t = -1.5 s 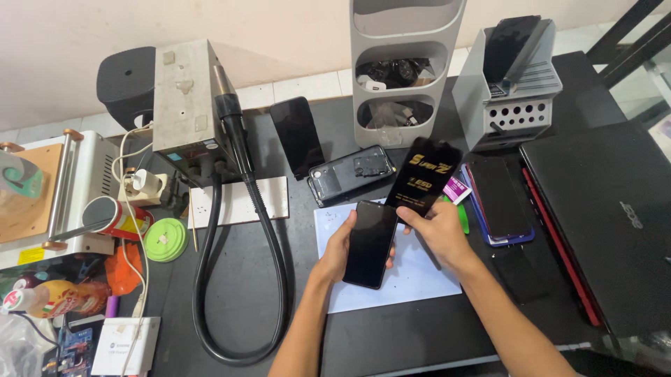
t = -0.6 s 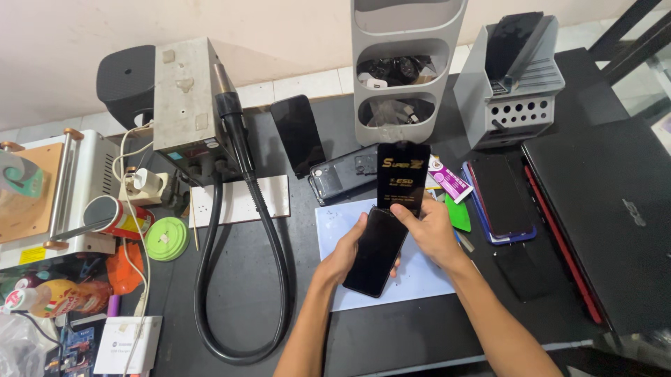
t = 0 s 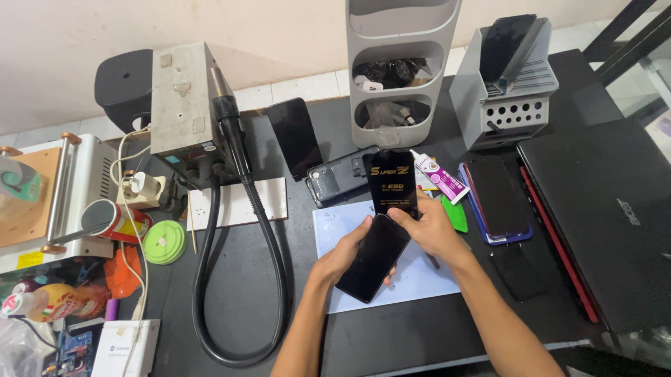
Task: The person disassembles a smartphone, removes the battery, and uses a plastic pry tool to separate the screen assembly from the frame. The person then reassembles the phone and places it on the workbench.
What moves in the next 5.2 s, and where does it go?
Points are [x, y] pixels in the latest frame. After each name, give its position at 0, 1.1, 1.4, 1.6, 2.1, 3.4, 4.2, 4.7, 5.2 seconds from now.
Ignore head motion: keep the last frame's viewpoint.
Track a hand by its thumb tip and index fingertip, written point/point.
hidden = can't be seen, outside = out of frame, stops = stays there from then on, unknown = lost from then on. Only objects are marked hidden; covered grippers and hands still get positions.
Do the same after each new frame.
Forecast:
black smartphone body: [373, 259] [371, 206] [336, 222] [336, 223] [331, 215] [338, 224] [355, 225] [354, 231] [353, 231]
phone screen assembly with orange flex cable: [373, 259] [371, 205] [336, 222] [336, 223] [331, 215] [338, 224] [355, 225] [354, 231] [353, 231]
black Super Z screen protector sheet: [392, 183] [445, 170] [419, 189] [414, 192] [408, 197] [393, 204] [409, 204] [405, 196] [405, 195]
left hand: [369, 217]/[395, 246] [304, 204]/[350, 193] [296, 208]/[310, 193] [286, 206]/[313, 191] [281, 209]/[302, 182] [293, 209]/[342, 196] [317, 204]/[359, 195] [311, 208]/[352, 201] [312, 207]/[355, 203]
right hand: [390, 212]/[389, 210] [420, 192]/[418, 186] [387, 218]/[386, 214] [386, 222]/[385, 220] [382, 225]/[382, 223] [375, 232]/[374, 230] [383, 222]/[386, 218] [378, 226]/[373, 218] [379, 228]/[379, 228]

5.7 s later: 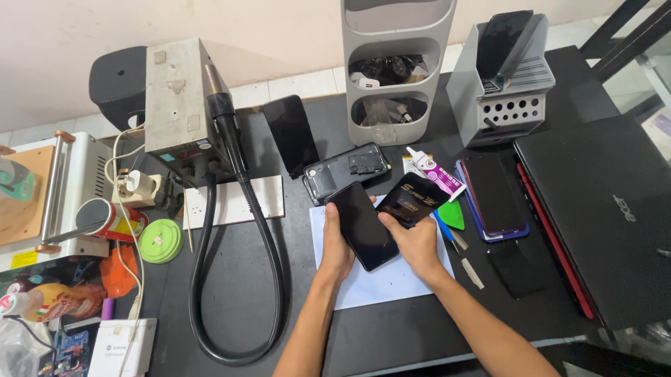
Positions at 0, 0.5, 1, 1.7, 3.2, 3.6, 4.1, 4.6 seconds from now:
black smartphone body: [362, 226] [351, 231] [365, 234] [366, 238] [341, 211] [397, 228] [387, 219] [361, 212]
phone screen assembly with orange flex cable: [362, 226] [351, 231] [365, 234] [366, 238] [341, 211] [397, 228] [387, 219] [361, 212]
black Super Z screen protector sheet: [413, 200] [406, 196] [414, 196] [417, 186] [393, 186] [404, 171] [405, 161] [421, 175]
left hand: [327, 204]/[360, 196] [310, 201]/[337, 183] [325, 204]/[350, 187] [331, 202]/[360, 188] [289, 209]/[300, 194] [399, 247]/[384, 210] [401, 239]/[368, 197] [387, 227]/[340, 198]
right hand: [380, 214]/[383, 212] [375, 225]/[375, 218] [381, 212]/[383, 210] [382, 204]/[384, 206] [387, 212]/[384, 200] [417, 196]/[420, 192] [414, 194]/[410, 190] [396, 209]/[395, 201]

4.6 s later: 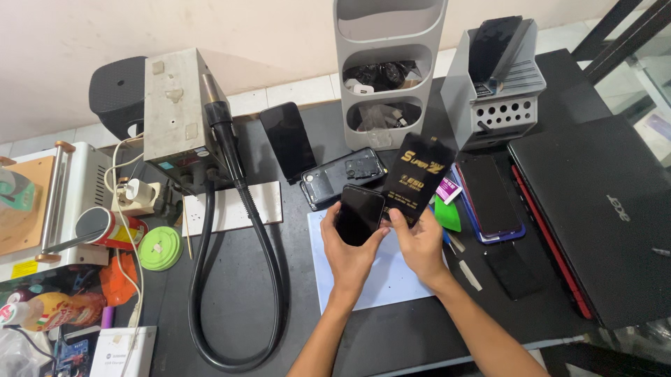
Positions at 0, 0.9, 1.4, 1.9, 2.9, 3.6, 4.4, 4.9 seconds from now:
black smartphone body: [359, 216] [342, 218] [342, 217] [337, 217] [320, 216] [322, 219] [345, 216] [363, 209]
phone screen assembly with orange flex cable: [359, 216] [341, 219] [339, 218] [334, 220] [314, 222] [313, 224] [334, 223] [372, 214]
black Super Z screen protector sheet: [417, 178] [395, 211] [379, 230] [386, 214] [357, 234] [377, 209] [431, 181] [431, 181]
left hand: [385, 230]/[338, 202] [355, 223]/[312, 202] [364, 225]/[315, 199] [362, 224]/[309, 206] [340, 220]/[299, 212] [324, 217]/[298, 211] [348, 222]/[324, 211] [356, 240]/[357, 207]
right hand: [394, 213]/[393, 205] [374, 234]/[375, 225] [372, 232]/[374, 224] [370, 236]/[369, 226] [371, 250]/[371, 240] [387, 231]/[391, 220] [359, 251]/[368, 219] [363, 252]/[381, 197]

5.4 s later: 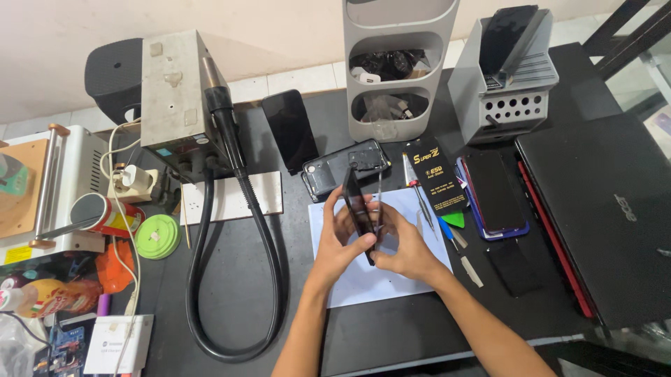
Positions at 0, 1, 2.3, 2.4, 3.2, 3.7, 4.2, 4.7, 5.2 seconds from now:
black smartphone body: [359, 215] [356, 216] [317, 206] [318, 205] [342, 219] [340, 216] [321, 212] [343, 217] [367, 236]
phone screen assembly with orange flex cable: [380, 209] [380, 215] [415, 208] [420, 202] [419, 185] [412, 186] [403, 186] [407, 179] [398, 148]
left hand: [374, 240]/[345, 187] [372, 252]/[361, 198] [312, 214]/[320, 186] [310, 214]/[323, 186] [365, 226]/[325, 190] [358, 219]/[327, 189] [324, 210]/[321, 199] [330, 209]/[361, 203] [364, 228]/[392, 233]
right hand: [373, 254]/[372, 204] [375, 259]/[370, 205] [409, 237]/[404, 182] [414, 233]/[411, 177] [438, 202]/[395, 184] [405, 220]/[394, 188] [407, 199]/[392, 185] [404, 203]/[398, 184] [410, 175]/[412, 162]

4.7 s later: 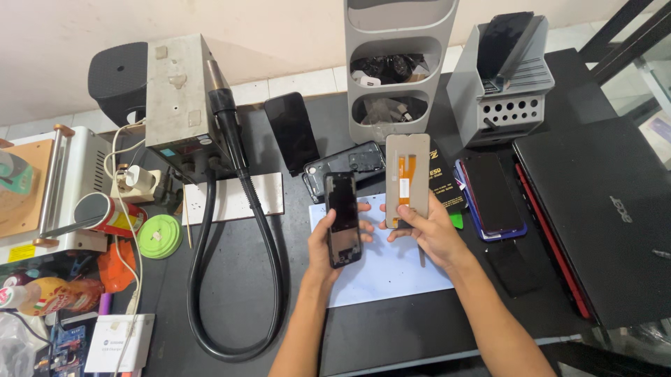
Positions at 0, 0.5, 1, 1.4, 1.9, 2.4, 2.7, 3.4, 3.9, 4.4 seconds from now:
black smartphone body: [343, 219] [366, 237] [368, 240] [369, 240] [369, 239] [362, 236] stops
phone screen assembly with orange flex cable: [407, 181] [397, 150] [346, 166] stops
black Super Z screen protector sheet: [442, 178] [442, 178] [442, 178] [442, 178] [442, 178] [442, 178] [432, 172] [458, 165] [487, 176] [493, 187]
blue-handled pry tool: [443, 227] [443, 227] [443, 227] [443, 227] [443, 227] [443, 227] [443, 227] [443, 227] [443, 227] [436, 212]
left hand: [330, 210]/[361, 205] [364, 230]/[391, 235] [367, 237]/[393, 237] [369, 234]/[394, 238] [369, 232]/[391, 238] [342, 209]/[384, 215] stops
right hand: [403, 205]/[397, 187] [409, 177]/[411, 164] [357, 157]/[359, 147] [369, 157]/[378, 135] [378, 160]/[380, 149] [396, 186]/[401, 187] [421, 194]/[445, 158] [453, 196]/[464, 182] [469, 192]/[492, 173] [440, 218]/[444, 208]

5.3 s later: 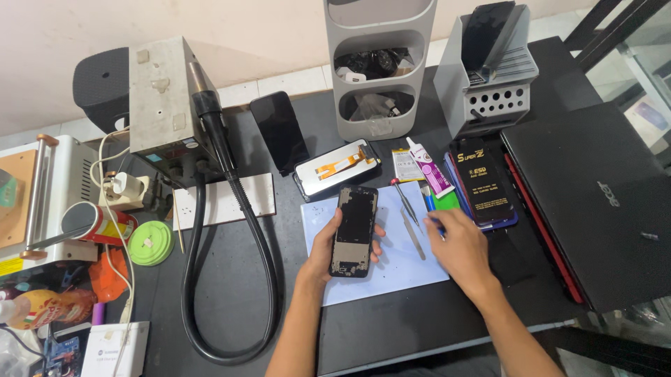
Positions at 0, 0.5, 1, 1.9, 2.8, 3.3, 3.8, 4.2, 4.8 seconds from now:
black smartphone body: [353, 231] [355, 232] [355, 230] [355, 214] [340, 216] stops
purple and white glue tube: [430, 169] [430, 169] [430, 169] [430, 169] [430, 169] [430, 169] [431, 169] [427, 165] [402, 168]
black tweezers: [408, 207] [419, 208] hidden hidden hidden hidden [413, 225] stops
small red-capped screwdriver: [399, 191] [416, 192] hidden hidden hidden hidden [394, 212] stops
left hand: [336, 209]/[374, 212] [338, 208]/[376, 211] [333, 204]/[375, 205] [339, 220]/[336, 195] [308, 205]/[351, 192] [314, 204]/[355, 196] stops
right hand: [428, 224]/[432, 214] [416, 223]/[426, 215] [370, 196]/[371, 182] [381, 206]/[375, 198] [367, 229]/[370, 219] [365, 234]/[367, 217] [442, 193]/[452, 184] [426, 179]/[439, 169] [435, 190]/[436, 181]

